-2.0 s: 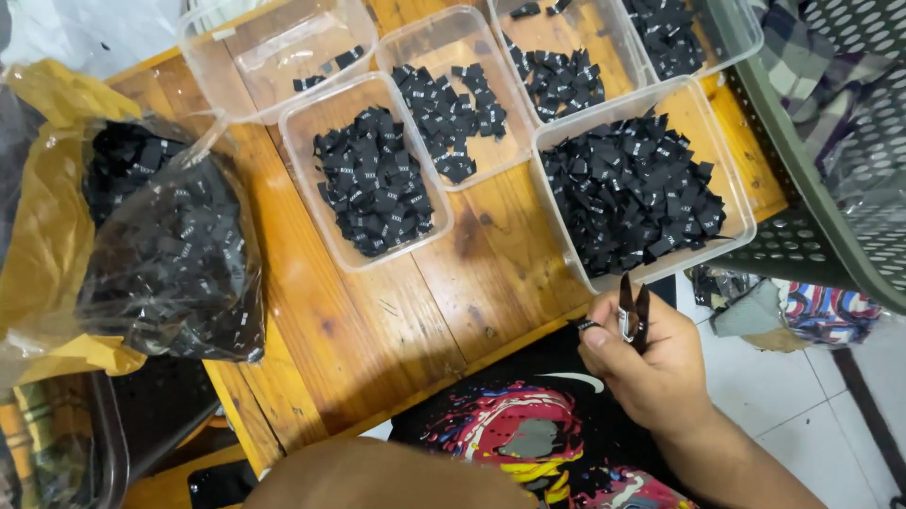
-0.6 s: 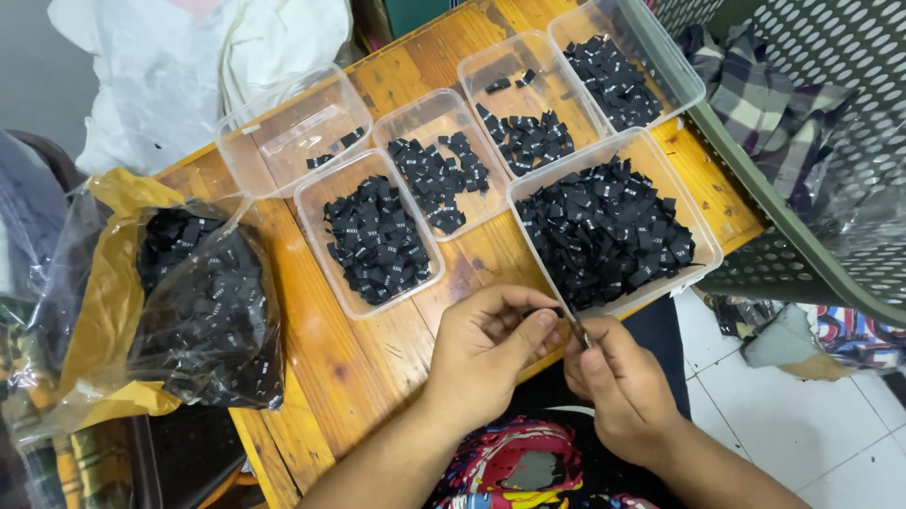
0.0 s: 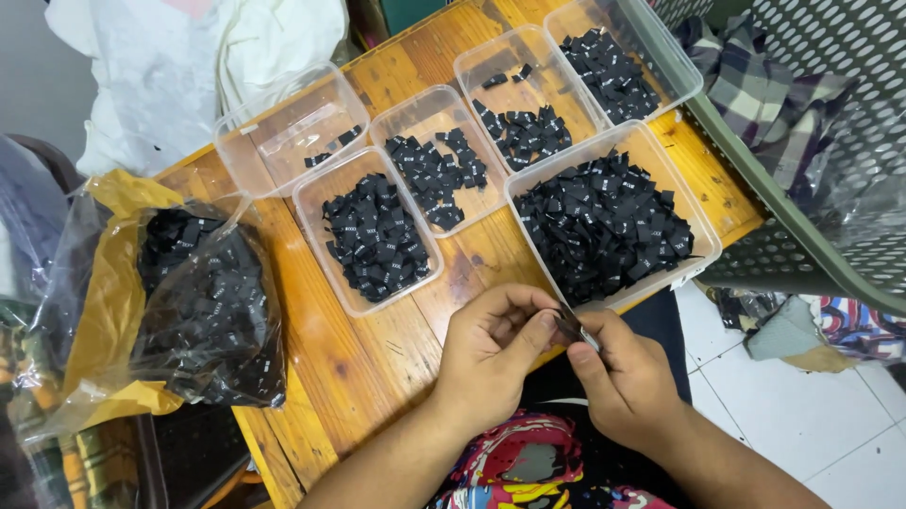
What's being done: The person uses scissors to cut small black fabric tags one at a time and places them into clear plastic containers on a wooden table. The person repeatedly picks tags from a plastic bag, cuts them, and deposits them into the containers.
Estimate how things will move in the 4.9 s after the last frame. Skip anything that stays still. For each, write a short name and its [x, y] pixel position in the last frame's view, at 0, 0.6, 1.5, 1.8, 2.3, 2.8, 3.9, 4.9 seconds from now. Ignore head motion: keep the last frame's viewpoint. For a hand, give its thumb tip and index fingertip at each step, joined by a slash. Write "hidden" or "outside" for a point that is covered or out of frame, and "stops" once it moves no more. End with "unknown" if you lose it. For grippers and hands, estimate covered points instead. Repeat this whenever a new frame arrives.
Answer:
small black thread snips: [585, 335] [587, 339] [590, 344] [590, 342] [589, 343] [590, 341] [742, 242] [717, 216]
left hand: [552, 317]/[556, 311] [554, 320]/[557, 314] [556, 325]/[557, 320] [554, 324]/[555, 318] [556, 326]/[557, 322] [558, 327]/[559, 324] [394, 235]/[380, 211] [526, 284]/[530, 268]
right hand: [577, 346]/[566, 329] [581, 349]/[568, 336] [582, 352]/[565, 335] [582, 354]/[564, 337] [582, 351]/[565, 334] [583, 349]/[566, 335] [721, 245]/[721, 229] [662, 226]/[706, 224]

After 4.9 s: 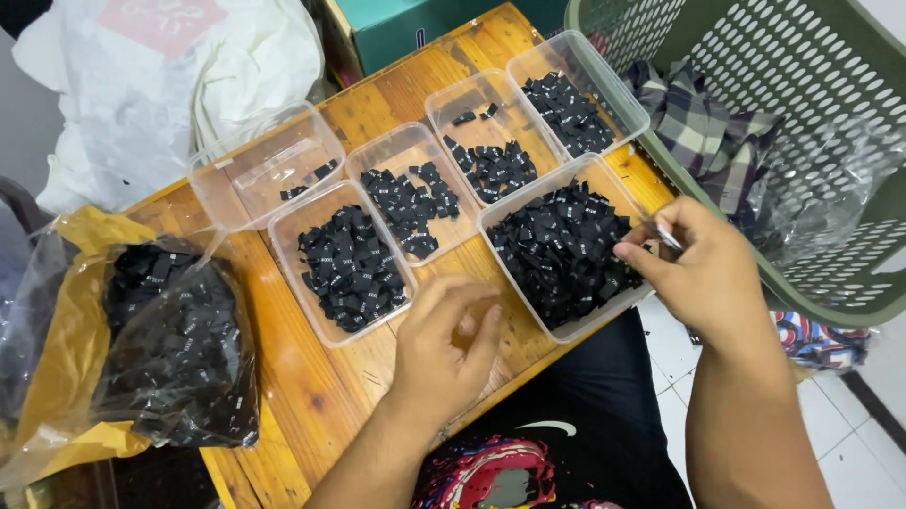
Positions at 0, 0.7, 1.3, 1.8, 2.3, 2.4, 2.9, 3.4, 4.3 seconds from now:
small black thread snips: [667, 239] [599, 316] [592, 336] [604, 336] [603, 340] [597, 340] [594, 345] [597, 344] [602, 340]
small black fabric tag: hidden [533, 324] [540, 338] [560, 332] [558, 333] [554, 334] [549, 340] [554, 339] [556, 335]
left hand: [496, 307]/[499, 292] [532, 337]/[526, 327] [531, 341]/[530, 318] [405, 286]/[414, 268] [346, 275]/[352, 261] [347, 274]/[357, 258] [346, 274]/[364, 262] [337, 264]/[346, 259] [335, 257]/[325, 237]
right hand: [619, 249]/[658, 247] [546, 329]/[589, 329] [551, 346]/[557, 334] [565, 340]/[572, 332] [566, 339]/[575, 337] [562, 342]/[571, 338] [559, 349]/[567, 343] [563, 349]/[572, 342] [567, 343]/[575, 339]

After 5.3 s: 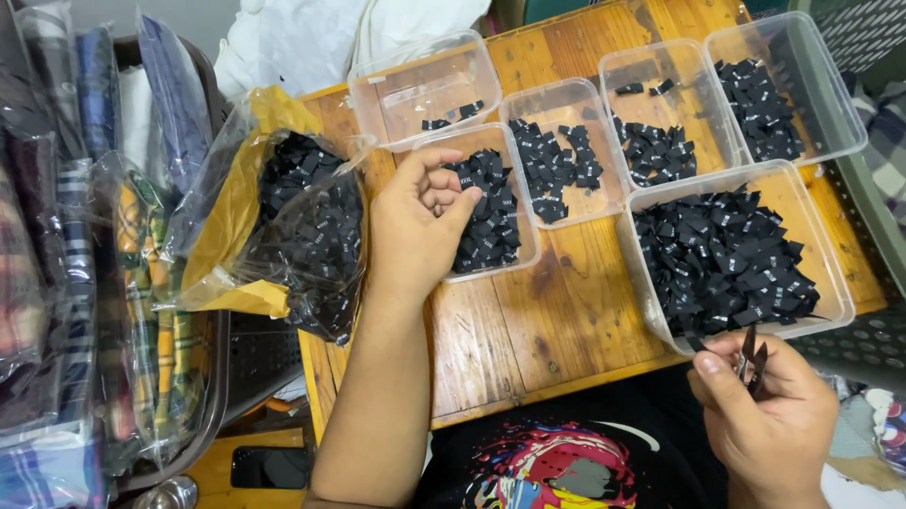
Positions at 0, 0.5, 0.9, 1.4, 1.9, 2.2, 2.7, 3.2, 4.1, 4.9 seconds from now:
small black thread snips: [750, 362] [754, 355] [780, 331] [555, 256] [637, 256] [686, 311] [708, 316] [694, 328] [679, 362] [679, 364]
small black fabric tag: [697, 344] [708, 335] [728, 333] [688, 318] [651, 303] [629, 295] [647, 301] [639, 299] [669, 331] [664, 331]
small black fabric tag: [469, 181] [485, 183] [556, 230] [460, 181] [536, 218] [609, 277] [616, 292] hidden hidden hidden
left hand: [474, 192]/[464, 160] [496, 205]/[488, 166] [569, 250]/[560, 206] [476, 191]/[447, 155] [554, 237]/[527, 189] [623, 295]/[621, 255] [634, 301]/[646, 287] [636, 304]/[648, 292] [656, 326]/[658, 321] [655, 326]/[657, 320]
right hand: [704, 356]/[715, 352] [715, 340]/[729, 335] [739, 347]/[738, 328] [529, 254]/[529, 239] [590, 267]/[581, 241] [631, 306]/[631, 298] [648, 312]/[646, 310] [637, 311]/[643, 305] [673, 374]/[662, 339] [672, 371]/[661, 339]

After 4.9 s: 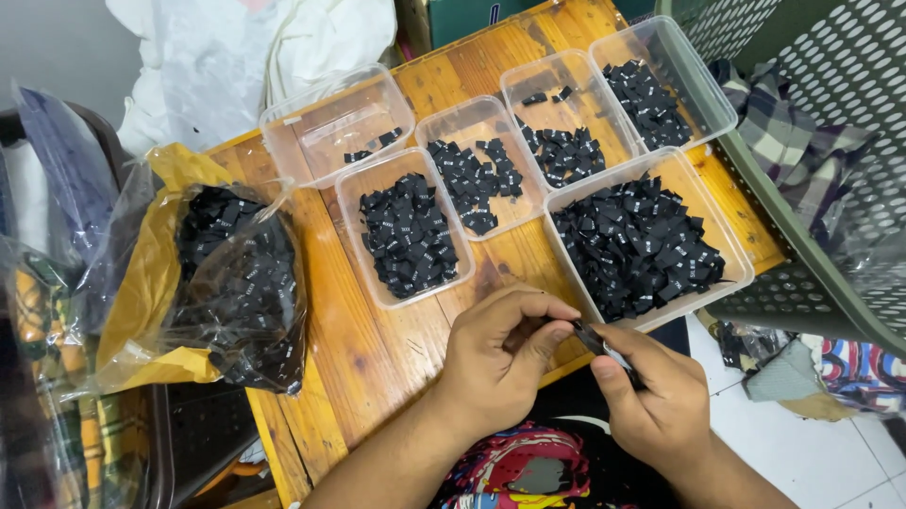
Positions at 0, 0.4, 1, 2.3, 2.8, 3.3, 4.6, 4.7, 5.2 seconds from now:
small black thread snips: [607, 352] [606, 352] [606, 353] [645, 341] [646, 332] [629, 341] [644, 328] [638, 353] [595, 343]
small black fabric tag: [579, 327] [579, 327] [579, 329] [570, 310] hidden hidden hidden hidden hidden
small black fabric tag: hidden hidden hidden [525, 319] [544, 335] [564, 350] [584, 332] stops
left hand: [570, 323]/[573, 317] [572, 325]/[574, 319] [570, 326]/[572, 319] [552, 314]/[543, 262] [394, 225]/[394, 201] [580, 374]/[587, 272] [586, 343]/[587, 328] [580, 337]/[582, 323] [573, 330]/[575, 326]
right hand: [601, 360]/[590, 331] [602, 360]/[586, 330] [597, 359]/[588, 333] [617, 345]/[603, 320] [629, 348]/[606, 318] [601, 352]/[586, 333] [641, 347]/[603, 332] [654, 353]/[597, 343] [606, 360]/[580, 353]

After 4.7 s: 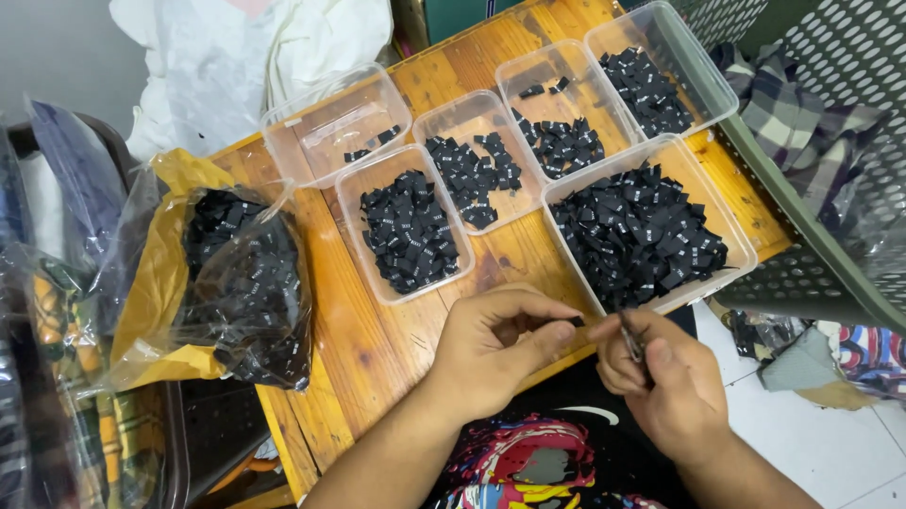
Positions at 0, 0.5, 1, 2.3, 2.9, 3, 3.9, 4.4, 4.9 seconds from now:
small black thread snips: [633, 344] [591, 335] [592, 340] [594, 346] [590, 337] [588, 337] [592, 339] stops
left hand: [572, 329]/[575, 315] [565, 321]/[567, 318] [559, 321]/[559, 321] [559, 327]/[560, 327] stops
right hand: [648, 343]/[592, 334] [601, 351]/[577, 345] [592, 356]/[575, 337] [588, 355]/[574, 339] [599, 349]/[573, 341] [595, 352]/[571, 337] [596, 348]/[572, 342] [594, 349]/[575, 338] [593, 353]/[577, 336]

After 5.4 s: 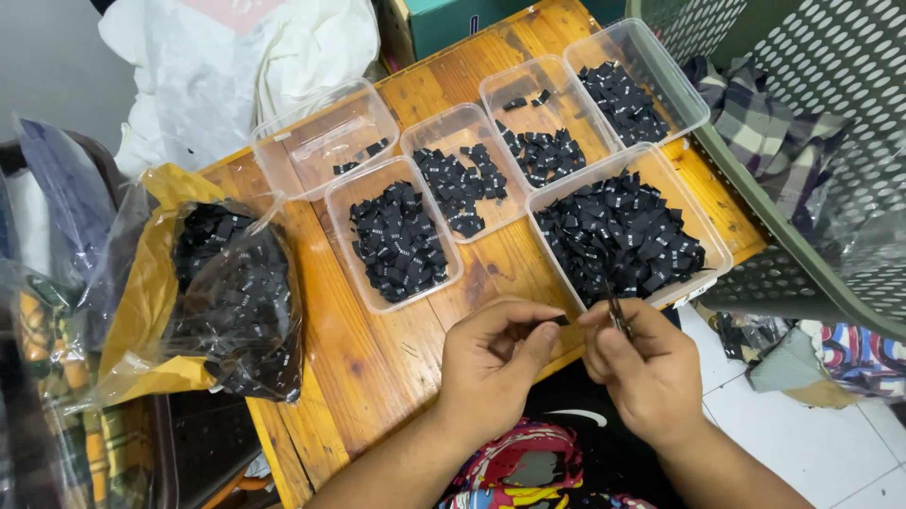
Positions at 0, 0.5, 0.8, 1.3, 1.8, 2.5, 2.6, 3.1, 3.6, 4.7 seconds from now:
small black thread snips: [617, 314] [621, 319] [626, 306] [638, 319] [619, 332] [635, 327] [636, 332] [625, 367] [600, 383] [615, 364]
small black fabric tag: [559, 321] [564, 338] [568, 326] [558, 347] [571, 348] [588, 356] [590, 358] [573, 377] [565, 381] [570, 372]
left hand: [556, 326]/[560, 314] [576, 347]/[571, 312] [578, 345]/[568, 326] [563, 353]/[544, 349] [577, 361]/[555, 320] [592, 377]/[587, 365] [590, 372]/[585, 377] [573, 378]/[569, 402] [562, 379]/[555, 401] [569, 372]/[554, 392]
right hand: [609, 334]/[584, 323] [589, 331]/[587, 341] [595, 326]/[589, 331] [618, 340]/[598, 312] [591, 346]/[584, 348] [607, 345]/[607, 355] [607, 347]/[610, 364] [646, 370]/[588, 369] [609, 396]/[582, 389] [585, 375]/[590, 379]

